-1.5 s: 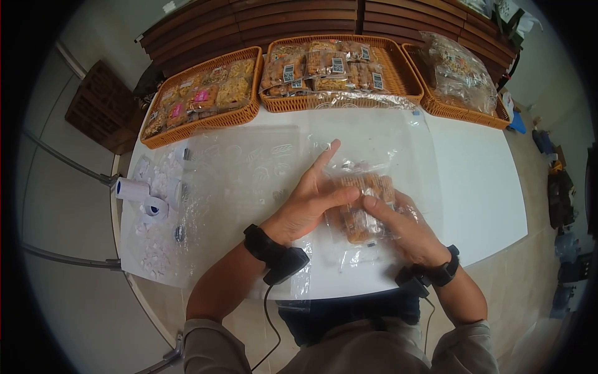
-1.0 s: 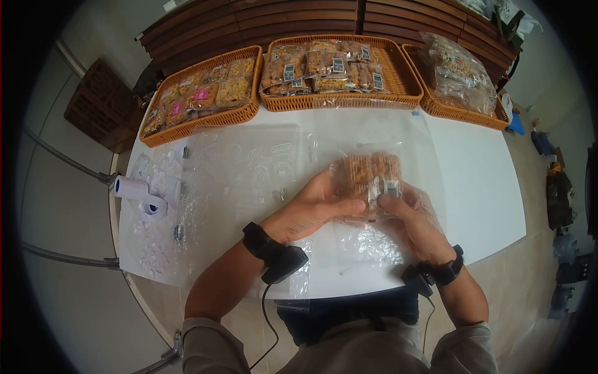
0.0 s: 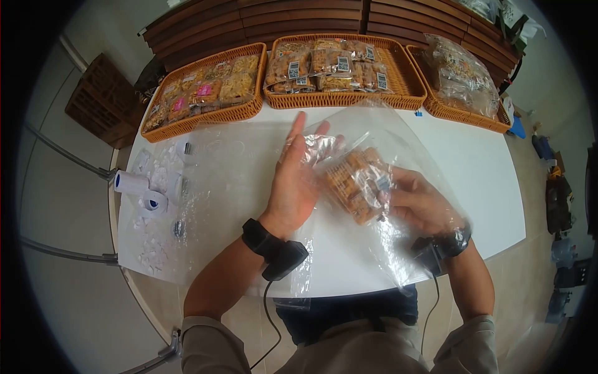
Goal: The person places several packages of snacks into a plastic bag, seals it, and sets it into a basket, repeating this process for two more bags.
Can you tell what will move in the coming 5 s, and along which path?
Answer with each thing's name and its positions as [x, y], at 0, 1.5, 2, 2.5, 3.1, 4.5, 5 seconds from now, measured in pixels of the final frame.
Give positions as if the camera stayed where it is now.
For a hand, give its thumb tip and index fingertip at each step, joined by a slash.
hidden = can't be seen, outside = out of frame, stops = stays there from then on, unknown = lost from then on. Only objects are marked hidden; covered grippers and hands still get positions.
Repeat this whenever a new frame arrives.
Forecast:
clear plastic bag: [383, 192] [375, 202] [371, 213] [370, 215] [375, 213] [374, 208] [381, 205]
snack packet with barcode label: [360, 182] [342, 163] [346, 169] [355, 178] [373, 181] [370, 167] [378, 173]
snack packet with pink label: hidden hidden [327, 161] [330, 159] [342, 165] [346, 165] [348, 167]
left hand: [296, 132]/[311, 115] [355, 183]/[357, 157] [352, 178]/[337, 143] [347, 175]/[341, 147] [348, 172]/[343, 145] [324, 157]/[308, 121] [322, 160]/[320, 131]
right hand: [381, 191]/[365, 173] [369, 197]/[371, 165] [398, 259]/[389, 227] [423, 279]/[411, 239] [374, 216]/[398, 162] [387, 178]/[388, 160] [405, 173]/[389, 175]

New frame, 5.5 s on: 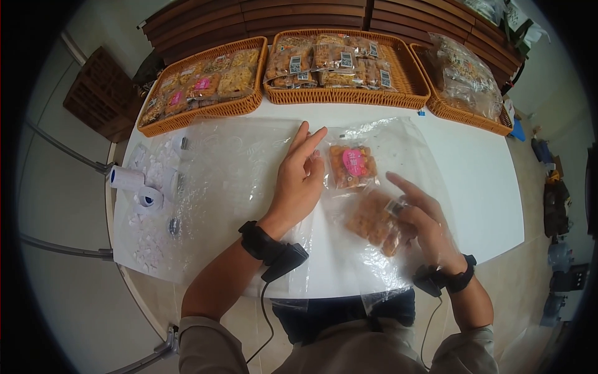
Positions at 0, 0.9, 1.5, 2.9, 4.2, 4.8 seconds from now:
clear plastic bag: [378, 208] [381, 204] [381, 202] [380, 202] [373, 195] [374, 192]
snack packet with barcode label: [377, 221] [373, 225] [371, 228] [376, 204] [349, 155] [336, 146]
snack packet with pink label: [352, 165] [342, 166] [341, 168] [351, 146] [351, 146] hidden
left hand: [318, 157]/[324, 131] [316, 158]/[326, 134] [316, 157]/[325, 132] [313, 155]/[307, 124] [338, 159]/[286, 116] [344, 172]/[316, 116]
right hand: [403, 207]/[390, 183] [369, 200]/[352, 169] [364, 204]/[346, 179] [402, 198]/[389, 179] [372, 166]/[372, 149] [363, 173]/[362, 138]

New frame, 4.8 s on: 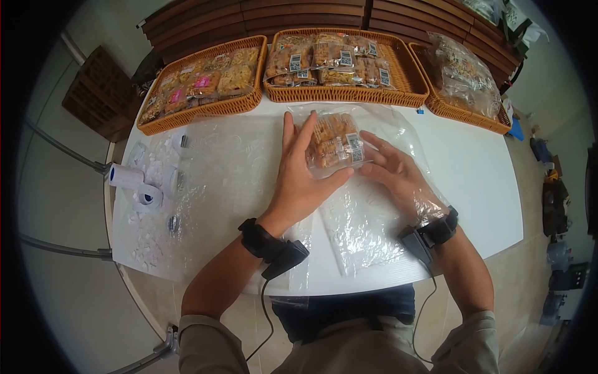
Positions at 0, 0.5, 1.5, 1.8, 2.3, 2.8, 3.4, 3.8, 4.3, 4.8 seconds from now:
clear plastic bag: [374, 189] [371, 193] [360, 194] stops
pair of clear snack packets: [376, 73] [376, 73] [376, 73] [376, 73] [375, 69] [382, 69] [403, 58] [422, 81] [418, 110] [407, 122]
left hand: [344, 168]/[316, 113] [343, 168]/[344, 138] [348, 181]/[349, 141] [347, 185]/[347, 138] [343, 178]/[342, 133] unknown
right hand: [363, 169]/[362, 135] [369, 175]/[370, 149] [465, 219]/[443, 196] [415, 69]/[410, 74] [374, 68]/[385, 77] [388, 56]/[386, 64] [423, 53]/[406, 56] [442, 85]/[424, 78] [434, 130]/[421, 94] [414, 152]/[418, 111]

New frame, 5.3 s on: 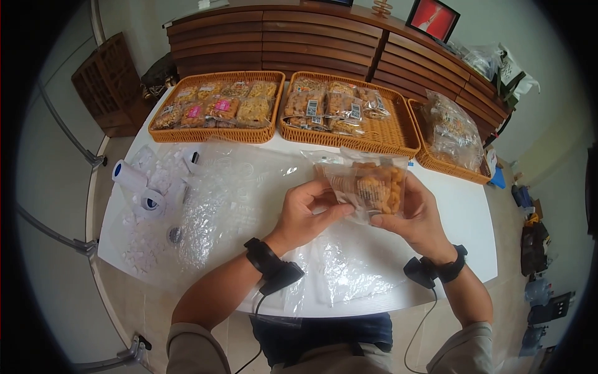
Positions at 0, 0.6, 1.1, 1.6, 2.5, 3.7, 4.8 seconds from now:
clear plastic bag: [357, 234] [357, 234] [357, 234] [357, 234] [388, 232] [381, 232] [389, 229]
pair of clear snack packets: [374, 187] [367, 175] [363, 194] [438, 211] [392, 304] [393, 305] [392, 291]
left hand: [347, 211]/[347, 186] [328, 184]/[338, 175] [346, 202]/[344, 193] [345, 206]/[345, 197] [364, 278]/[374, 261] [361, 290]/[377, 261] [365, 255]/[379, 252]
right hand: [373, 218]/[377, 173] [410, 173]/[389, 168] [382, 199]/[369, 186] [457, 206]/[424, 195] [402, 301]/[384, 288] [401, 303]/[391, 263] [401, 293]/[390, 255]

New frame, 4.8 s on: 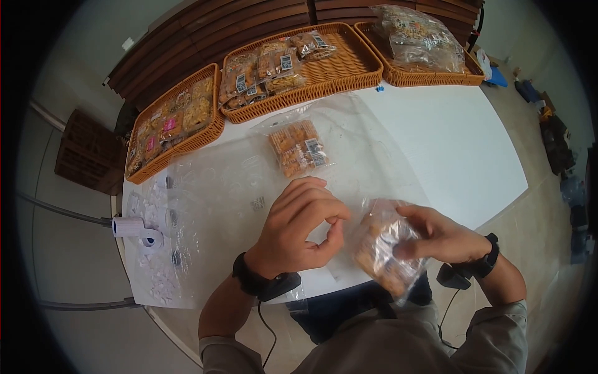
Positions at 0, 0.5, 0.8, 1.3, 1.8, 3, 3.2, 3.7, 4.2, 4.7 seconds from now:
clear plastic bag: [346, 182] [350, 177] [346, 176] [335, 183] [332, 184] [327, 180] [328, 178] stops
pair of clear snack packets: [388, 251] [368, 171] [359, 165] [349, 155] [340, 144] [337, 131] [335, 128] [335, 125] [333, 117] [333, 116]
left hand: [334, 220]/[342, 215] [335, 230]/[357, 223] [334, 235]/[351, 208] [283, 153]/[259, 129] [283, 153]/[261, 124] [283, 156]/[266, 126] [284, 156]/[267, 127] unknown
right hand: [397, 252]/[377, 206] [379, 169]/[375, 146] [367, 161]/[363, 141] [358, 148]/[352, 132] [342, 142]/[348, 126] [373, 158]/[346, 121] [368, 151]/[357, 130] [364, 153]/[358, 136] [359, 153]/[355, 133] [354, 181]/[347, 149]

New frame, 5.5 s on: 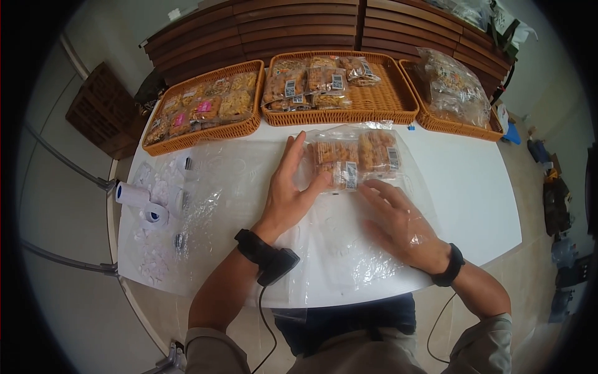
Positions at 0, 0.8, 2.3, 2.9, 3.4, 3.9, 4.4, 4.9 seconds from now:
clear packets of brown snacks: [327, 80] [327, 80] [327, 80] [327, 80] [327, 80] [323, 79] [298, 73] [276, 81]
right hand: [373, 226]/[369, 188] [366, 231]/[364, 181] [389, 239]/[388, 195] [421, 174]/[396, 145] [313, 71]/[342, 75] [326, 62]/[329, 65] [293, 52]/[295, 61] [269, 78]/[279, 75]

